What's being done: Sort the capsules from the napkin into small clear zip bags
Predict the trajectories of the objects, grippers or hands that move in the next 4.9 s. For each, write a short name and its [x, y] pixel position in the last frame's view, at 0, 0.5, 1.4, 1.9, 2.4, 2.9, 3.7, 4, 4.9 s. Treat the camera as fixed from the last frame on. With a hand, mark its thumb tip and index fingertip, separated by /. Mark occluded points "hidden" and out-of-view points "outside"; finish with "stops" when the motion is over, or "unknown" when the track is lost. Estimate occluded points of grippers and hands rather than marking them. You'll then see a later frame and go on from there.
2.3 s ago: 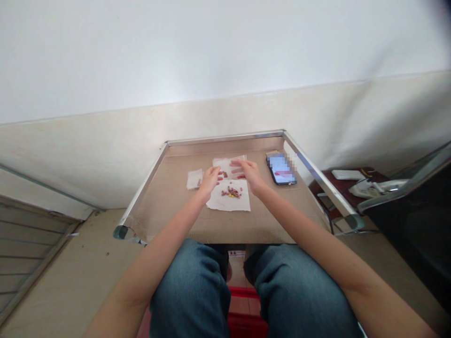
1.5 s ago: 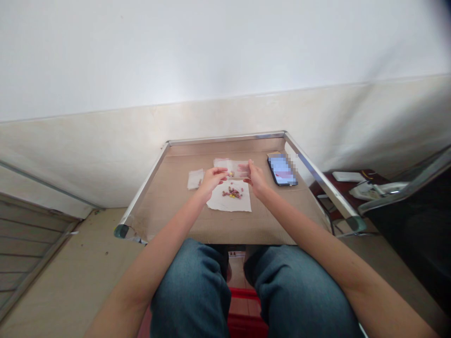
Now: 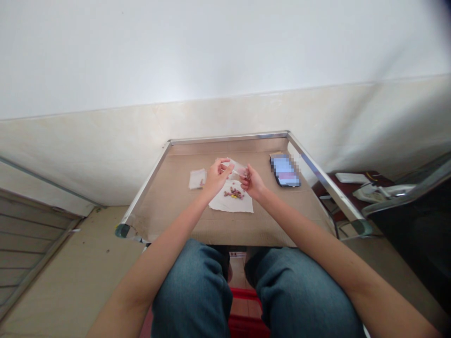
small clear zip bag: [237, 169] [229, 170] [199, 156] [202, 158] [204, 160] [203, 159] [217, 160] [219, 162] [223, 166]
left hand: [233, 166]/[232, 161] [219, 165]/[219, 159] [200, 159]/[198, 155] [201, 160]/[199, 155] [202, 160]/[200, 156] [202, 160]/[201, 157] [229, 177]/[228, 166] [229, 181]/[230, 171] [220, 171]/[219, 163]
right hand: [247, 165]/[243, 173] [243, 165]/[247, 176] [213, 185]/[216, 187] [214, 185]/[216, 186] [214, 188]/[217, 187] [214, 193]/[211, 187] [228, 157]/[228, 159] [228, 159]/[228, 161] [231, 167]/[233, 165]

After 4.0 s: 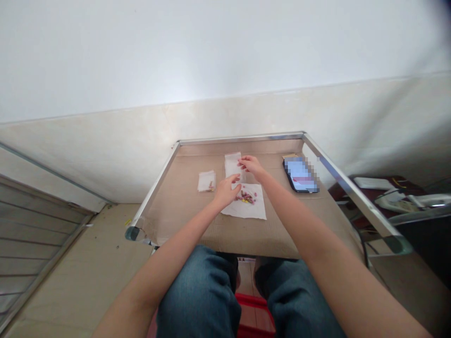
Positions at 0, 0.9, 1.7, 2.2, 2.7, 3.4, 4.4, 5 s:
small clear zip bag: [206, 181] [206, 181] [206, 181] [206, 181] [206, 181] [208, 179] [232, 172] [241, 181]
left hand: [240, 184]/[241, 174] [230, 173]/[229, 165] [231, 168]/[232, 161] [231, 167]/[227, 161] [234, 167]/[225, 159] [207, 187]/[208, 187] [235, 170]/[235, 168] [244, 174]/[242, 177]

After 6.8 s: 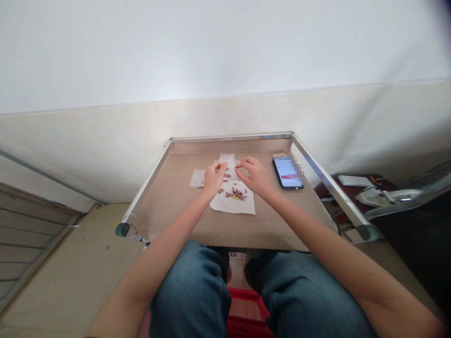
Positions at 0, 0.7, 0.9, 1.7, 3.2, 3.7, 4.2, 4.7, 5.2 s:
small clear zip bag: [230, 172] [234, 168] [235, 168] [235, 167] [229, 167] [224, 159] [226, 166] stops
left hand: [227, 163]/[228, 169] [227, 160]/[229, 166] [227, 162]/[224, 164] [230, 162]/[227, 158] [220, 163]/[223, 158] [224, 162]/[229, 158] [230, 165]/[234, 161] stops
right hand: [239, 169]/[238, 169] [244, 162]/[240, 166] [246, 162]/[242, 163] [246, 161]/[242, 165] [236, 167]/[242, 174] [231, 188]/[235, 192] [230, 189]/[233, 191] stops

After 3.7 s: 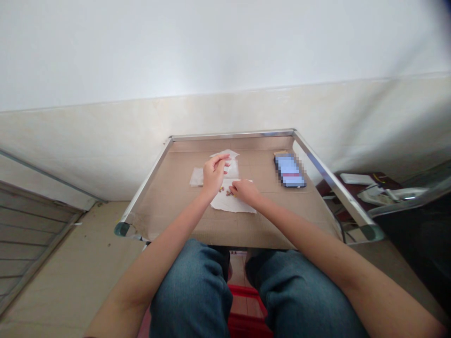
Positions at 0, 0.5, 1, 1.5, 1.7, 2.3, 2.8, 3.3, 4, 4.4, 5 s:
small clear zip bag: [225, 157] [225, 164] [227, 165] [227, 166] [229, 168] [230, 167] [228, 168] [229, 167] [231, 163] stops
left hand: [224, 160]/[230, 156] [230, 163]/[235, 159] [230, 164]/[235, 160] [229, 165]/[234, 161] [235, 171]/[236, 162] [239, 181]/[238, 172] [219, 169]/[216, 163] [224, 169]/[219, 162] [227, 166]/[221, 155] [232, 170]/[235, 161] [234, 172]/[234, 163]
right hand: [231, 187]/[235, 191] [230, 187]/[234, 189] [229, 188]/[233, 189] [229, 188]/[232, 188] [229, 188]/[232, 187] [230, 189]/[227, 181] [239, 172]/[240, 169] [237, 169]/[238, 168] [238, 167]/[237, 163] [237, 165]/[236, 160] [236, 169]/[235, 167]

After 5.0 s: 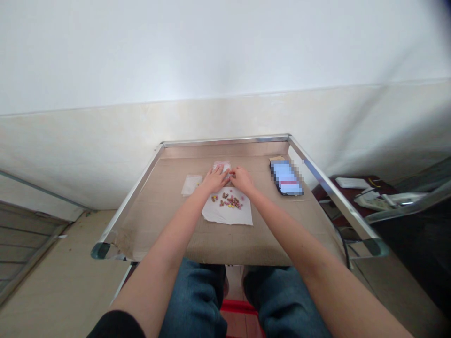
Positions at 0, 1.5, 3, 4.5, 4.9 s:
small clear zip bag: [192, 185] [207, 179] [226, 180] [224, 176] [222, 171]
left hand: [229, 179]/[229, 170] [209, 171]/[208, 166] [225, 171]/[228, 179] [220, 173]/[220, 182] [213, 167]/[216, 174]
right hand: [231, 176]/[229, 174] [228, 169]/[226, 170] [228, 171]/[227, 174] [231, 170]/[233, 172] [228, 166]/[228, 167]

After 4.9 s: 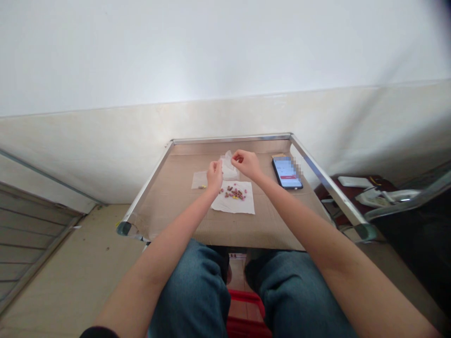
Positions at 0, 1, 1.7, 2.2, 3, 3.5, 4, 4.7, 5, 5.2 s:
left hand: [220, 162]/[222, 168] [223, 164]/[225, 166] [228, 157]/[228, 158] [231, 162]/[230, 158] [217, 165]/[221, 164] [218, 165]/[221, 163] [218, 165]/[222, 163] [243, 177]/[243, 167] [231, 177]/[234, 175] [221, 177]/[223, 175]
right hand: [233, 160]/[233, 162] [238, 152]/[234, 161] [245, 153]/[244, 160] [241, 157]/[243, 164] [235, 174]/[241, 178] [236, 183]/[239, 186] [235, 184]/[238, 187] [238, 162]/[238, 164] [237, 164]/[237, 166] [235, 166]/[235, 167]

